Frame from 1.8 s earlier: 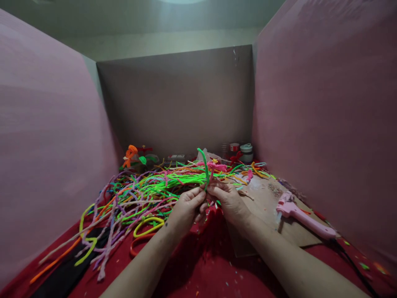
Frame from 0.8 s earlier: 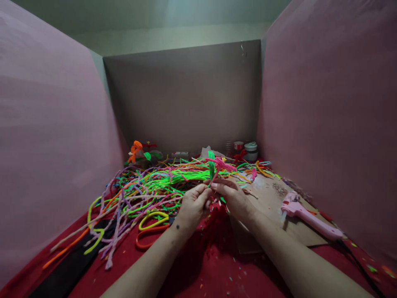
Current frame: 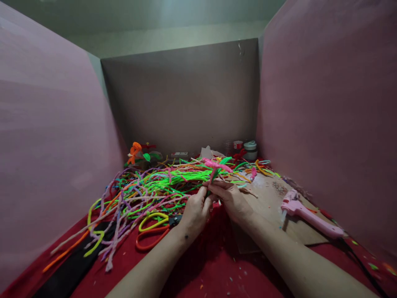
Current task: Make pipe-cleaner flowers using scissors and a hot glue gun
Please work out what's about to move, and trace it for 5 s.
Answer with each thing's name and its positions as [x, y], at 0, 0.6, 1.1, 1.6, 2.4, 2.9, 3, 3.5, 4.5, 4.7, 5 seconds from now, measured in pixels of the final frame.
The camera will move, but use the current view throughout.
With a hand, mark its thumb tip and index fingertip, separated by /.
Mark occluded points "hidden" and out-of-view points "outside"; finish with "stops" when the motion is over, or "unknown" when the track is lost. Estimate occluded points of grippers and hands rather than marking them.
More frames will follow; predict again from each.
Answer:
left hand: [215, 196]/[214, 200] [211, 190]/[210, 199] [210, 188]/[210, 196] [209, 190]/[210, 194] [214, 191]/[214, 196] [211, 188]/[206, 198] [212, 188]/[206, 198] [214, 191]/[213, 197] [210, 188]/[210, 196] [210, 190]/[211, 196] [213, 190]/[215, 195]

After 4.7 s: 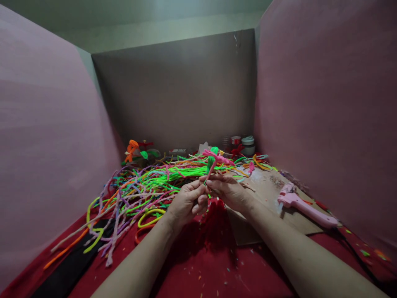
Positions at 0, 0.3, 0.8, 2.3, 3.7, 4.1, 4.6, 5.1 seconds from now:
pink pipe-cleaner flower with green leaf: [212, 167] [212, 166] [215, 167] [212, 169] [203, 177] [206, 174] [218, 168] [212, 167]
left hand: [206, 185]/[207, 191] [209, 186]/[211, 190] [207, 189]/[209, 181] [210, 187]/[209, 192] [209, 185]/[205, 184] [206, 185]/[202, 176] [206, 189]/[207, 187] [209, 185]/[208, 193]
right hand: [207, 184]/[203, 180] [208, 182]/[204, 180] [208, 182]/[204, 180] [208, 182]/[202, 183] [200, 192]/[195, 197] [199, 190]/[194, 191] [209, 178]/[205, 179] [206, 180]/[202, 181]

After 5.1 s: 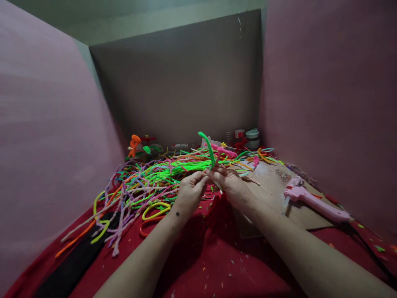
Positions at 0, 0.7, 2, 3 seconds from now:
left hand: [212, 178]/[211, 186] [213, 182]/[213, 185] [207, 182]/[210, 183] [204, 171]/[206, 178]

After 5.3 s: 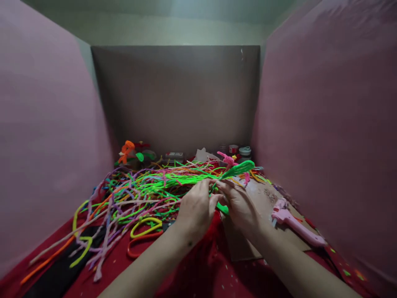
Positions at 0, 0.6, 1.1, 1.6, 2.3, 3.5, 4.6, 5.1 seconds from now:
pink pipe-cleaner flower with green leaf: [225, 171] [219, 172] [217, 178] [221, 180] [220, 179] [219, 180] [218, 181] [221, 181]
left hand: [218, 195]/[217, 186] [214, 187]/[216, 194] [212, 195]/[214, 201] [212, 200]/[215, 201] [211, 200]/[213, 208] [212, 203]/[216, 200] [213, 196]/[216, 196] [214, 205]/[216, 202]

